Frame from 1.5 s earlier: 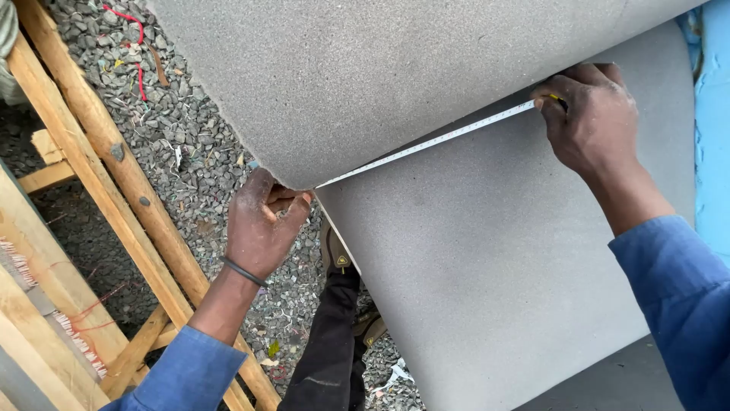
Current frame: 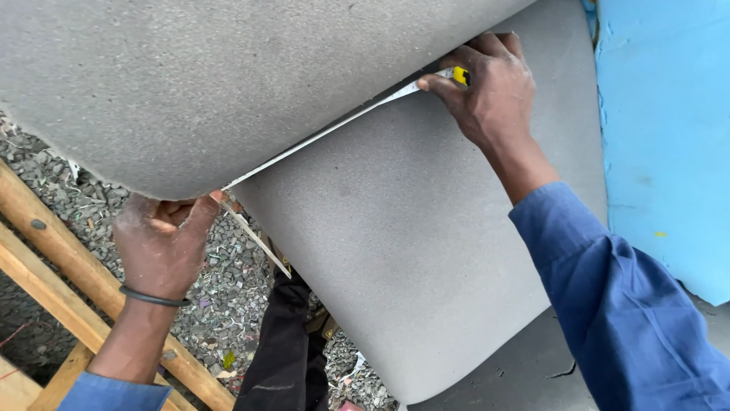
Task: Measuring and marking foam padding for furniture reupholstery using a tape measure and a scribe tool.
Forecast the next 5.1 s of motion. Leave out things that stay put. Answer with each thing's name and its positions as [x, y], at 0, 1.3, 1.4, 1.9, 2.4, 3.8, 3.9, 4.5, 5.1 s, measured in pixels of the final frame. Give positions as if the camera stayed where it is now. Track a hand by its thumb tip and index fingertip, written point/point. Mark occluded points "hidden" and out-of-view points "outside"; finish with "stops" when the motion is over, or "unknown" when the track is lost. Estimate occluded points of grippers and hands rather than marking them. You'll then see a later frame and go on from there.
yellow tape measure: [460, 76] [454, 79] [455, 76] [467, 100] [510, 225] [540, 242] stops
metal hacksaw blade: [251, 234] [264, 297] [287, 326] [432, 157] [401, 184] [429, 134] [427, 133] [455, 141] [426, 119]
left hand: [215, 195]/[195, 194] [247, 297]/[250, 266] [286, 360]/[278, 366] [407, 190]/[405, 190] [397, 214]/[397, 212] [387, 165]/[386, 101] [387, 165]/[386, 102] [388, 163]/[383, 106] [388, 163]/[385, 108]
right hand: [413, 83]/[440, 61] [399, 81]/[442, 66] [397, 79]/[441, 66] [412, 111]/[459, 94] [505, 234]/[501, 207] [439, 147]/[420, 128] [439, 146]/[421, 128] [478, 145]/[454, 143] [440, 116]/[440, 139]

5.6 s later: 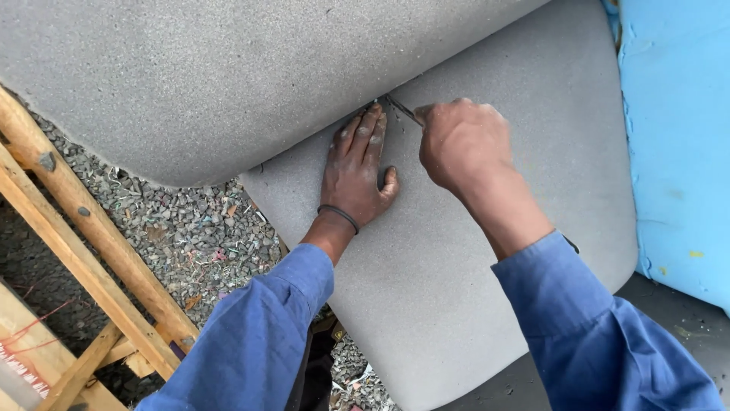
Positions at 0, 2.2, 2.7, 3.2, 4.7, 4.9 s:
metal hacksaw blade: [428, 128] hidden hidden hidden hidden outside
left hand: [389, 170]/[385, 118] outside outside outside outside outside
right hand: [434, 126]/[441, 147] outside unknown

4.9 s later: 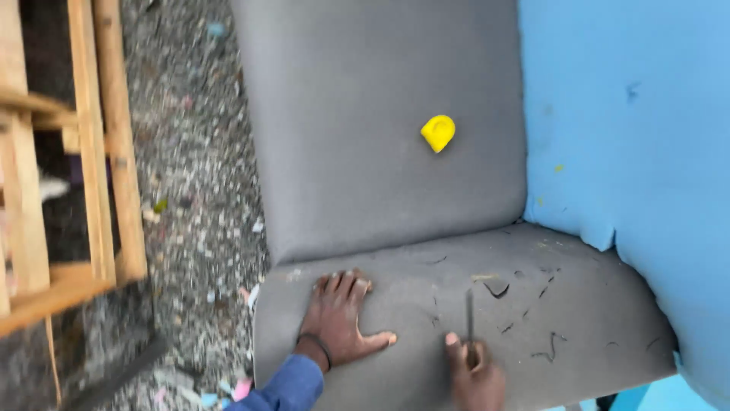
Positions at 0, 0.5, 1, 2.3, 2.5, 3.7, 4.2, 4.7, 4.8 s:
yellow tape measure: [438, 131] [438, 131] [423, 140] [252, 248] [241, 259] [260, 274] stops
metal hacksaw blade: [470, 337] [468, 136] [457, 182] [354, 220] [390, 219] [439, 263] [421, 238] [434, 256] [463, 250]
left hand: [392, 341]/[366, 289] [394, 346]/[371, 287] [348, 300]/[349, 266] [273, 254]/[273, 237] [255, 268]/[261, 259] [265, 274]/[265, 276] [263, 274]/[263, 277] [267, 275]/[260, 282] [266, 275]/[260, 283]
right hand: [451, 332]/[462, 362] [440, 154]/[480, 130] [415, 162]/[429, 132] [340, 243]/[341, 231] [383, 240]/[386, 234] [373, 241]/[384, 239] [415, 241]/[406, 224] [402, 229]/[402, 207] [404, 227]/[404, 219]

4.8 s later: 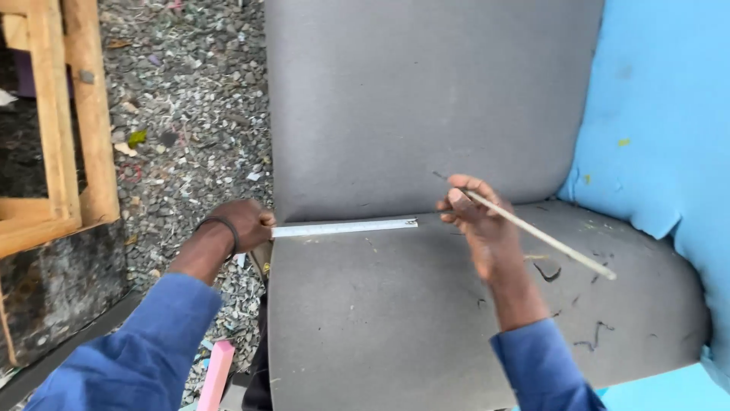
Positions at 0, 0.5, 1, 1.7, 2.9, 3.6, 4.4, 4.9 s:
metal hacksaw blade: [525, 226] [497, 232] [492, 229] [489, 228] [510, 187] [491, 207] [500, 180] [507, 165]
left hand: [269, 234]/[260, 242] [274, 232]/[271, 232] [267, 234]/[269, 239] [267, 234]/[268, 239] [263, 230]/[265, 238] [255, 230]/[260, 236] [266, 232]/[266, 236] [267, 234]/[264, 241]
right hand: [454, 193]/[451, 182] [448, 198]/[452, 191] [442, 202]/[438, 192] [442, 203]/[439, 192] [449, 199]/[439, 205] [448, 199]/[441, 203] [440, 199]/[431, 205] [450, 190]/[439, 200]

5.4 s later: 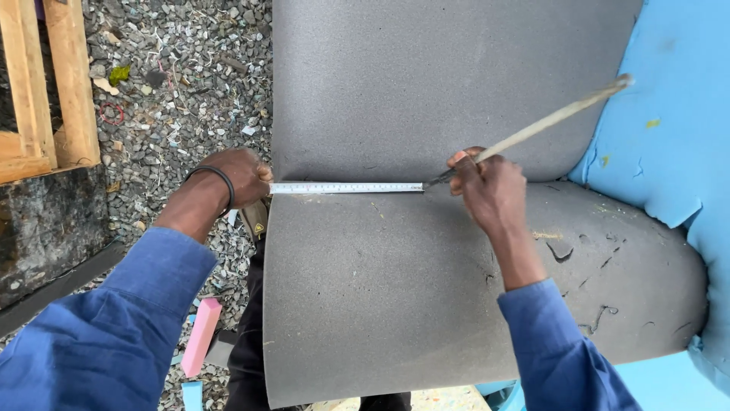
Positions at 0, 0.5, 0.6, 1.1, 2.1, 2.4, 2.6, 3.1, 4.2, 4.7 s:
yellow tape measure: [265, 186] [264, 173] [283, 162] [407, 183] [407, 187] [408, 186] [409, 186] [412, 185] [408, 180] [478, 158]
metal hacksaw blade: [527, 131] [634, 169] [650, 198] [640, 273] [631, 266] [632, 270] [685, 240] [653, 163] [667, 283] [650, 298]
left hand: [259, 188]/[253, 199] [270, 178]/[272, 184] [291, 168]/[300, 172] [402, 183]/[412, 188] [406, 181]/[411, 193] [412, 179]/[405, 189] [417, 179]/[407, 190] [415, 185]/[415, 193] [419, 183]/[417, 189] [478, 162]/[477, 161]
right hand: [458, 161]/[449, 173] [559, 158]/[540, 163] [591, 167]/[576, 167] [620, 213]/[613, 202] [614, 211]/[600, 200] [609, 210]/[604, 199] [624, 198]/[605, 192] [592, 166]/[574, 180] [671, 233]/[664, 221] [659, 238]/[654, 222]

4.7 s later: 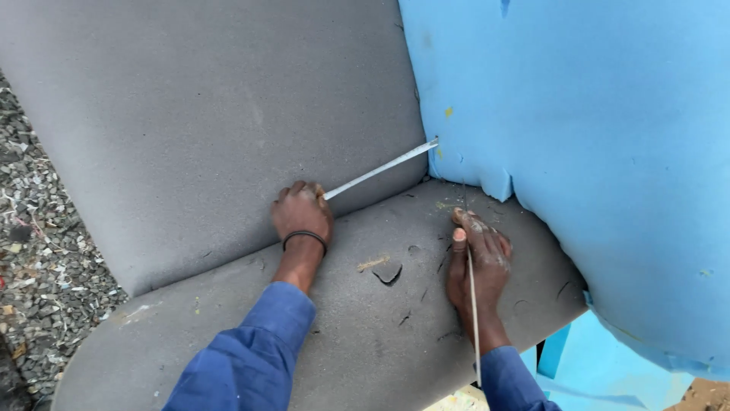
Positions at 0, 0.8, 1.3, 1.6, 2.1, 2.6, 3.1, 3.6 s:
metal hacksaw blade: [472, 291] [469, 288] [465, 280] [463, 276] [457, 272] [461, 275] [466, 263] [471, 305]
right hand: [458, 229]/[454, 214] [462, 231]/[457, 214] [457, 230]/[454, 212] [455, 230]/[453, 210] [452, 229]/[452, 209] [458, 232]/[455, 211] [474, 251]/[479, 197] [462, 282]/[448, 281]

